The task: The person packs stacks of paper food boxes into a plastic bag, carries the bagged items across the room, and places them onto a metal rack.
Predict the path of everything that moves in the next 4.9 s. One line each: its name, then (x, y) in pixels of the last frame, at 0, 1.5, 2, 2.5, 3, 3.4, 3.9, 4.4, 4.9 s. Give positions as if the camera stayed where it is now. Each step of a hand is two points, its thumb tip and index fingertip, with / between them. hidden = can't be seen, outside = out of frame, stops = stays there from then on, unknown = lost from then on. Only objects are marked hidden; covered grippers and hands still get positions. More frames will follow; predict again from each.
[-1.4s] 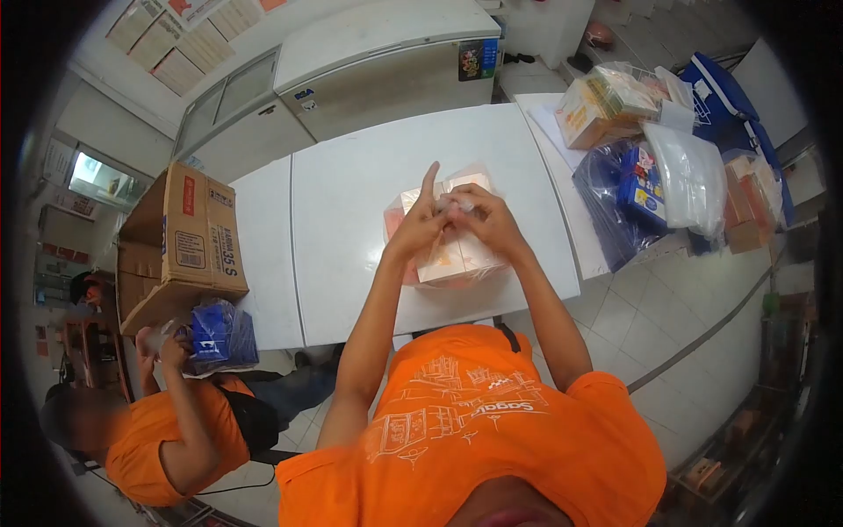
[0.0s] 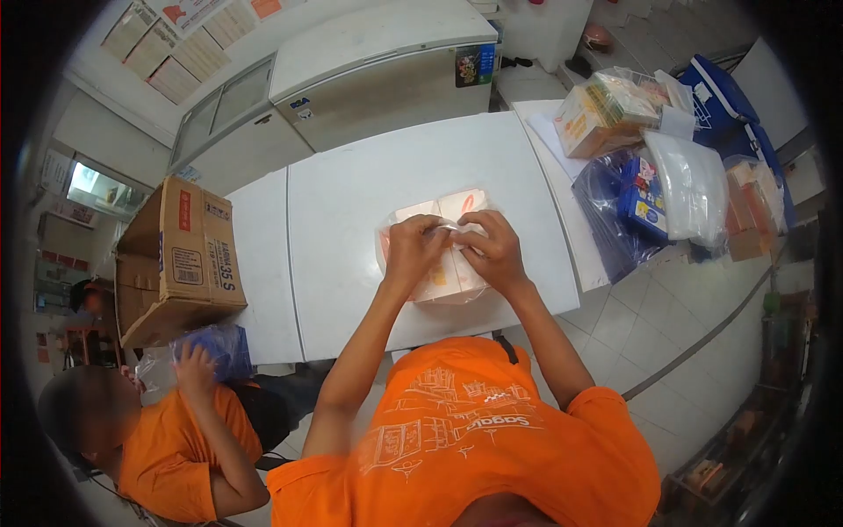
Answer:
bag of white and orange paper boxes: (440, 250) (457, 248) (469, 273) (457, 282) (438, 283) (425, 292) (421, 308) stops
left hand: (445, 233)/(443, 223) (453, 228)/(449, 241) (450, 244)/(445, 252) (439, 258)/(436, 262) (439, 277)/(438, 278) (461, 288)/(453, 282) (451, 270)/(447, 267) (461, 285)/(453, 272) (454, 273)/(452, 270)
right hand: (465, 242)/(461, 238) (477, 249)/(484, 251) (493, 264)/(498, 265) (491, 265)/(496, 266) (457, 255)/(454, 262) (457, 272)/(454, 268) (456, 274)/(461, 279) (456, 276)/(455, 272) (458, 275)/(455, 270)

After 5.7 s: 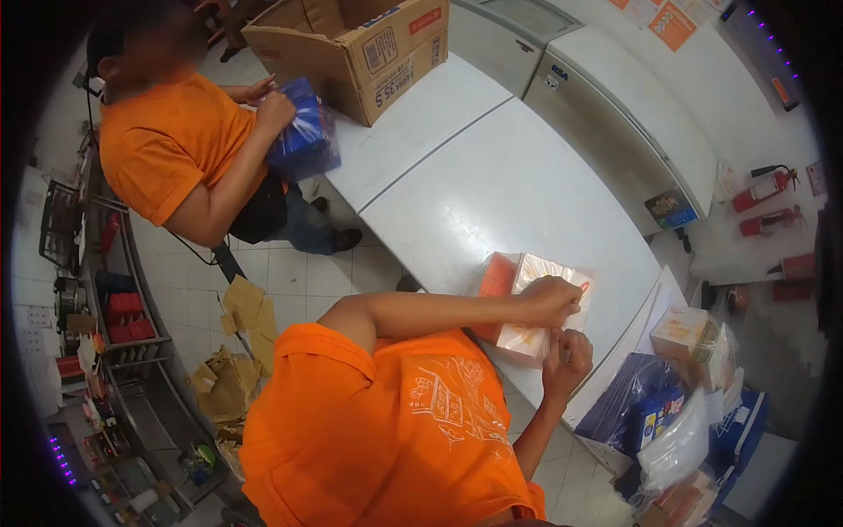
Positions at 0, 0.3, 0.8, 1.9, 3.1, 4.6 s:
bag of white and orange paper boxes: (529, 307) (531, 307) (537, 309) (613, 330) (619, 325) (619, 325)
left hand: (577, 310)/(568, 305) (582, 300)/(573, 296) (533, 275)/(531, 274) (437, 239)/(440, 238) (359, 285)/(357, 285) (431, 429)/(433, 420)
right hand: (559, 335)/(564, 341) (554, 338)/(559, 343) (550, 316)/(563, 307) (671, 331)/(679, 320) (485, 339)/(489, 326) (533, 481)/(530, 473)

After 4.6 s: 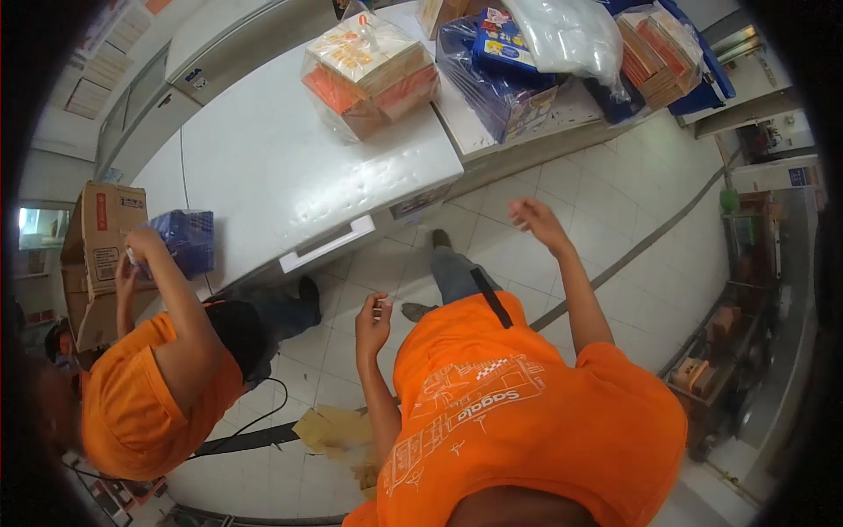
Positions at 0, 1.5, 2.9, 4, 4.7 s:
stack of clear plastic bags: (566, 33) (579, 21) (268, 138) (268, 148) (268, 148)
bundle of flat blue printed boxes: (508, 46) (508, 46) (508, 46) (517, 40) (285, 120)
left hand: (389, 301)/(386, 296) (475, 73)/(474, 72) (257, 166)/(263, 163) (510, 22)/(470, 19) (189, 192)/(207, 164)
right hand: (515, 205)/(510, 206) (599, 3)/outside (300, 91)/(299, 87) (554, 51)/(555, 45) (319, 85)/(305, 94)

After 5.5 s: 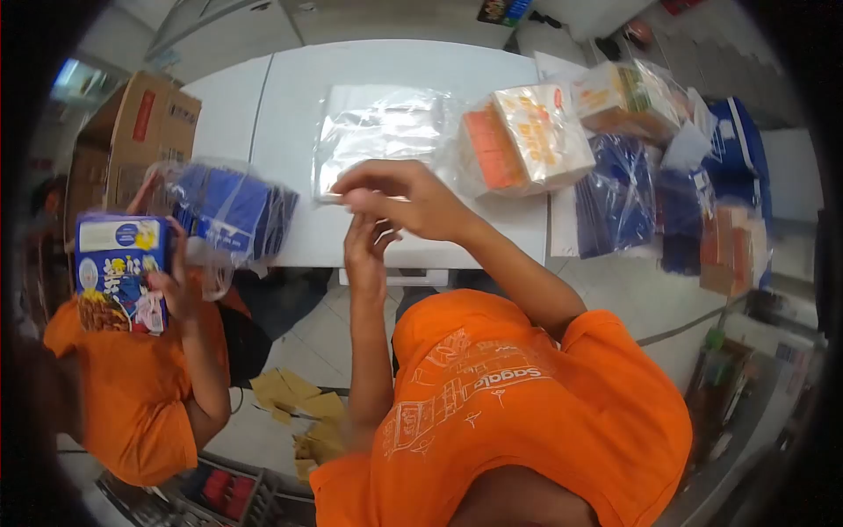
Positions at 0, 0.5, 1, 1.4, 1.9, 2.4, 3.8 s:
bag of white and orange paper boxes: (526, 140) (541, 142) (551, 165) (555, 270) (444, 379) (440, 471) (368, 521)
bag of blue paper boxes: (614, 194) (614, 194) (613, 190) (610, 187) (638, 221) (548, 336) (265, 434)
left hand: (369, 215)/(381, 201) (567, 142)/(566, 123) (586, 172)/(571, 154) (568, 286)/(559, 278) (464, 429)/(455, 427) (439, 485)/(441, 482) outside
right hand: (362, 189)/(348, 186) (598, 238)/(585, 239) (653, 193)/(650, 191) (637, 174)/(628, 176) (686, 219)/(681, 224) (572, 336)/(573, 338) (248, 454)/(254, 453)

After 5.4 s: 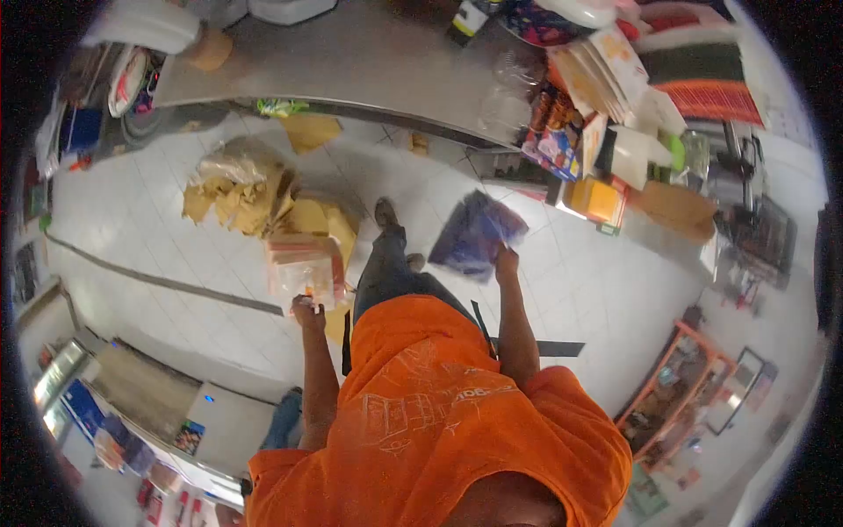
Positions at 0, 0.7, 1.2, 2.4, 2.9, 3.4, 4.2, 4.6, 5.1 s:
bag of white and orange paper boxes: (306, 270) (387, 290) (396, 226) (387, 227) (398, 215) (398, 214) (421, 154) (455, 122) (444, 137)
bag of blue paper boxes: (476, 237) (438, 142) (440, 123) (480, 82) stops
left hand: (308, 299)/(306, 296) (391, 316)/(383, 316) (410, 242)/(415, 242) (388, 244)/(389, 245) (411, 234)/(401, 231) (414, 231)/(406, 225) (444, 152)/(433, 158) (483, 113)/(473, 118) (471, 125)/(463, 128)
right hand: (497, 243)/(494, 244) (468, 122)/(468, 122) (462, 97)/(461, 97) (508, 55)/(512, 56) (474, 113)/(476, 105) (476, 105)/(476, 99) (449, 211)/(449, 210) (452, 197)/(451, 196) (455, 153)/(446, 154)

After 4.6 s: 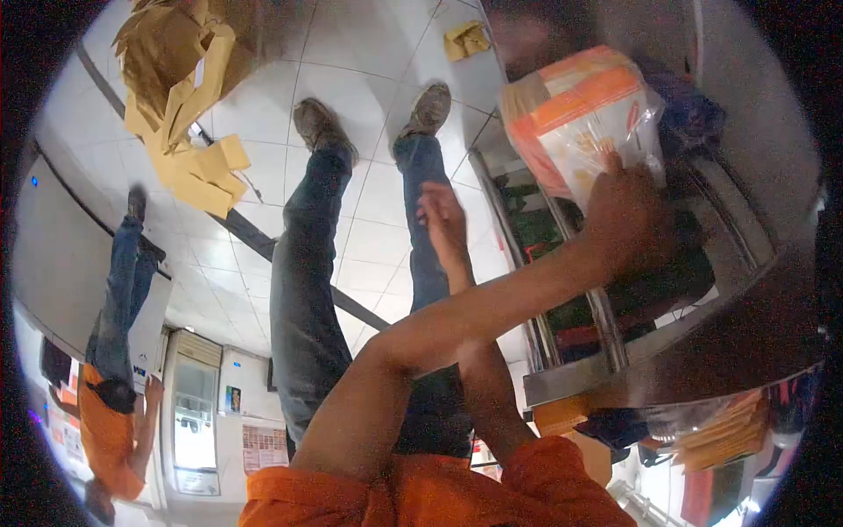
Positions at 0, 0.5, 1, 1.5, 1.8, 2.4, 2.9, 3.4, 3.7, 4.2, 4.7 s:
bag of white and orange paper boxes: (582, 125) (530, 105) outside outside stops
bag of blue paper boxes: hidden hidden hidden hidden hidden hidden hidden (82, 305) (98, 362) (306, 163) (579, 157)
left hand: (653, 231)/(632, 199) (617, 204)/(599, 177) (694, 88)/(682, 42) (401, 161)/(393, 136) (283, 228)/(277, 215) (104, 272)/(115, 243) (97, 330)/(92, 301) (122, 319)/(112, 301) (196, 290)/(203, 270) (216, 264)/(228, 241) (267, 285)/(272, 272)
right hand: (429, 199)/(428, 189) (521, 164)/(505, 139) (552, 38)/(533, 21) (483, 51)/(492, 44) (384, 145)/(388, 141) unknown

